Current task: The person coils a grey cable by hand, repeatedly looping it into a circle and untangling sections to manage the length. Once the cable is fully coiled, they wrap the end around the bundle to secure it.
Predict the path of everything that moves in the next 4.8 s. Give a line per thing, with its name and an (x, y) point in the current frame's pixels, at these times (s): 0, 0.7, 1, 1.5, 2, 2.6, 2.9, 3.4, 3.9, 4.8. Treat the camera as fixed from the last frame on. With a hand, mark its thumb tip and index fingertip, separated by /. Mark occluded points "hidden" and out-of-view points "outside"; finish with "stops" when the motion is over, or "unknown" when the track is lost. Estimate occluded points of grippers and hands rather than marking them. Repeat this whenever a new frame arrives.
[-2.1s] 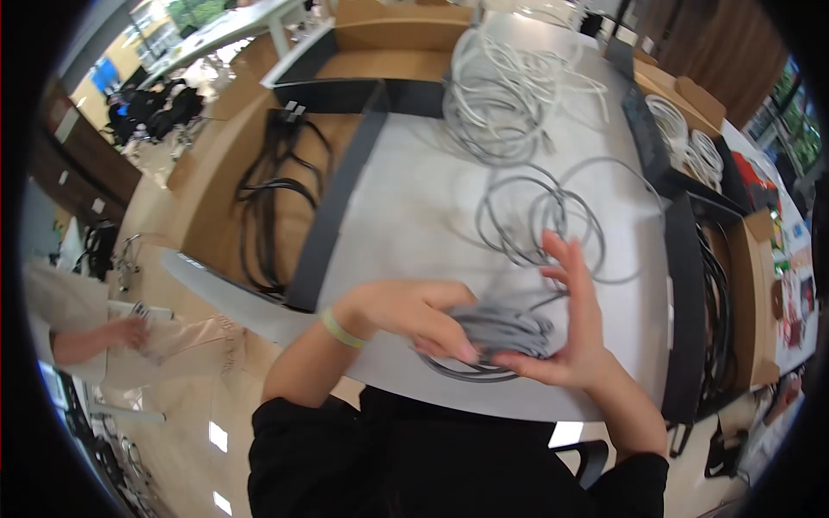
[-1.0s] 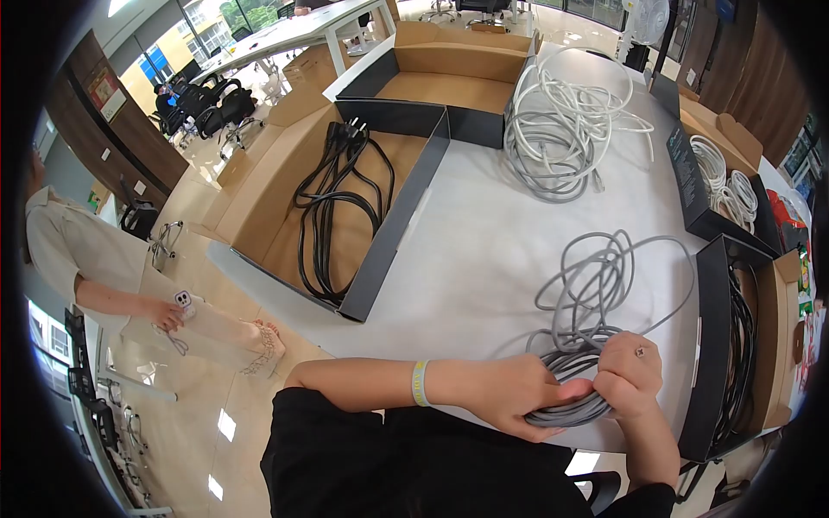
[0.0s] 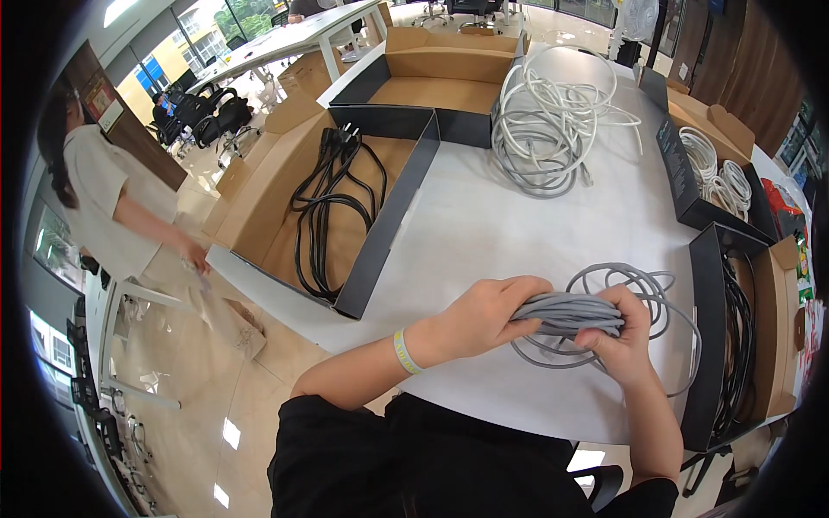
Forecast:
long grey cable: (570, 315) (571, 342) (572, 349) (580, 335) (586, 364) (698, 311) (710, 296) (656, 295) (642, 295) (593, 307)
left hand: (535, 325)/(547, 297) (547, 360)/(559, 330) (546, 363)/(560, 332) (546, 347)/(574, 313) (578, 333)/(595, 344) (510, 234)/(523, 257) (482, 214)/(509, 228) (514, 253)/(581, 287) (562, 305)/(554, 314) (453, 202)/(479, 219)
right hand: (571, 337)/(588, 313) (552, 361)/(587, 326) (563, 361)/(582, 332) (587, 342)/(611, 323) (626, 340)/(606, 317) (722, 267)/(705, 270) (727, 265)/(716, 265) (711, 261)/(678, 274) (707, 260)/(674, 284) (606, 309)/(623, 290)

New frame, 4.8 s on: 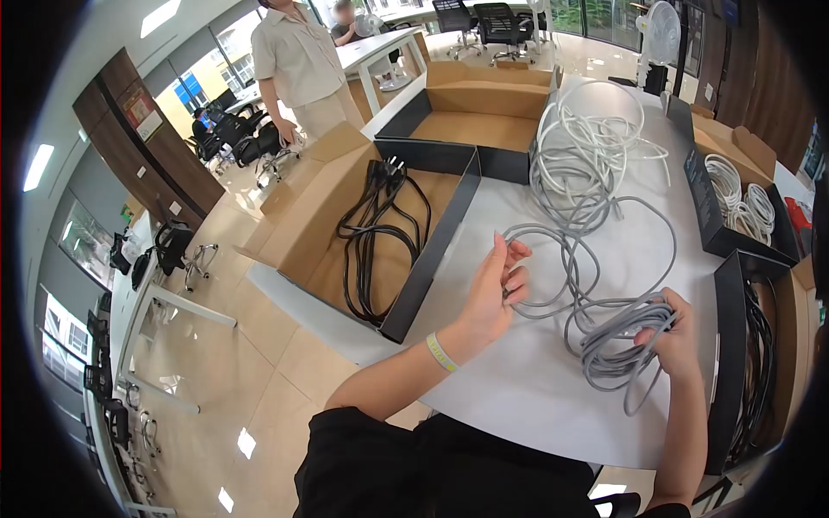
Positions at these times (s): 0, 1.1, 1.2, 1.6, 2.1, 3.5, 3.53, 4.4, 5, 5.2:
long grey cable: (619, 334) (609, 397) (605, 412) (712, 367) (705, 302) (696, 298) (696, 298) (754, 320) (759, 376) (708, 377)
left hand: (495, 236)/(518, 253) (570, 323)/(591, 305) (568, 322)/(586, 301) (552, 296)/(559, 270) (544, 260)/(547, 257) (563, 338)/(573, 311) (566, 333)/(577, 297) (554, 311)/(585, 304) (552, 313)/(586, 298) (548, 283)/(562, 261)
right hand: (631, 336)/(647, 318) (608, 386)/(613, 373) (600, 405)/(606, 392) (721, 315)/(704, 336) (723, 270)/(706, 280) (713, 271)/(698, 291) (713, 272)/(698, 291) (764, 273)/(747, 283) (782, 290)/(764, 308) (718, 300)/(689, 333)

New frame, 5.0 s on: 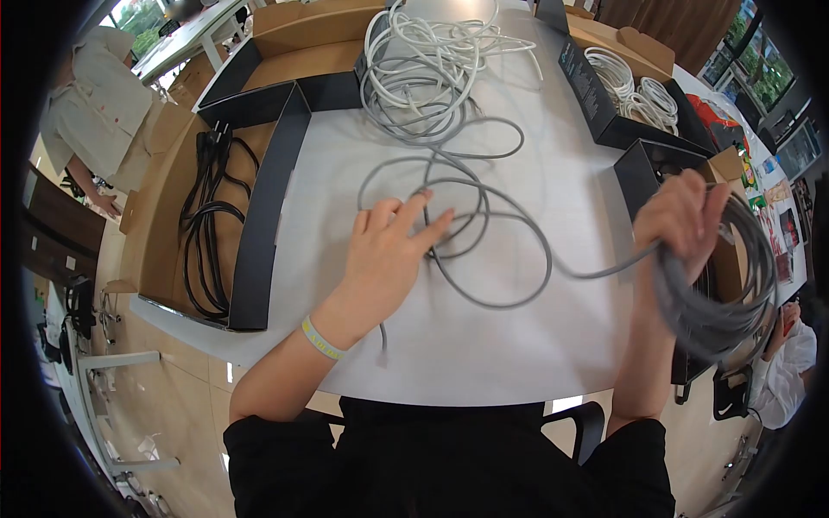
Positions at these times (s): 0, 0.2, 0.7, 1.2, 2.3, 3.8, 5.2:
long grey cable: (712, 291) (642, 304) (615, 260) (599, 263) (465, 312) (381, 193) (510, 323)
left hand: (415, 248)/(452, 222) (398, 215)/(408, 184) (340, 175)/(352, 171) (426, 245)/(416, 197) (494, 352)/(472, 251) (323, 174)/(325, 188) (424, 279)/(386, 221)
right hand: (724, 186)/(703, 208) (636, 202)/(602, 250) (595, 178)/(569, 214) (576, 191)/(561, 205) (501, 274)/(488, 217) (608, 206)/(577, 152) (507, 270)/(518, 272)

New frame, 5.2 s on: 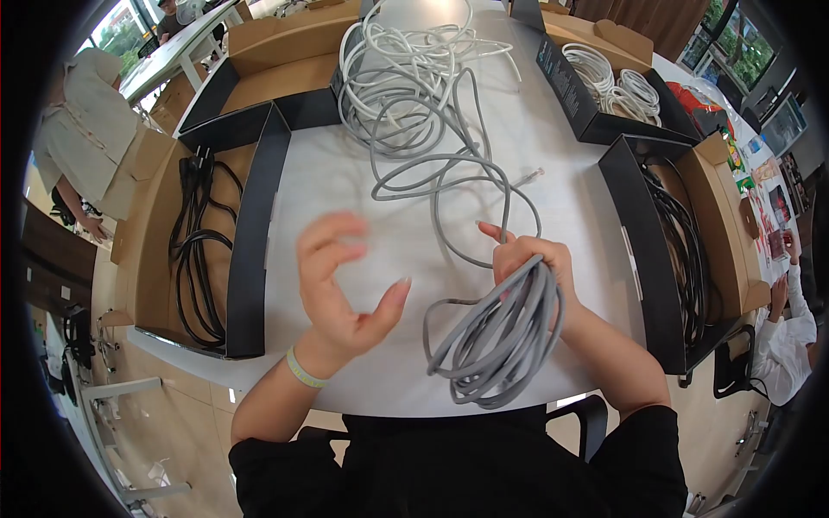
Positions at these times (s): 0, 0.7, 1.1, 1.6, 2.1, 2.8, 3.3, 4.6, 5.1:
long grey cable: (503, 333) (651, 238) (653, 243) (633, 252) (631, 251) (649, 252) (627, 312) (472, 258) (463, 272)
left hand: (414, 298)/(370, 244) (396, 240)/(404, 200) (442, 294)/(441, 254) (446, 323)/(452, 288) (98, 322)/(104, 302) (422, 292)/(447, 302) (473, 313)/(502, 288) (417, 309)/(428, 237) (433, 271)/(423, 236)
right hand: (496, 281)/(507, 282) (624, 167)/(613, 204) (624, 162)/(610, 202) (595, 181)/(584, 218) (588, 183)/(579, 216) (595, 181)/(593, 216) (603, 215)/(586, 252) (507, 214)/(512, 217) (486, 266)/(493, 237)

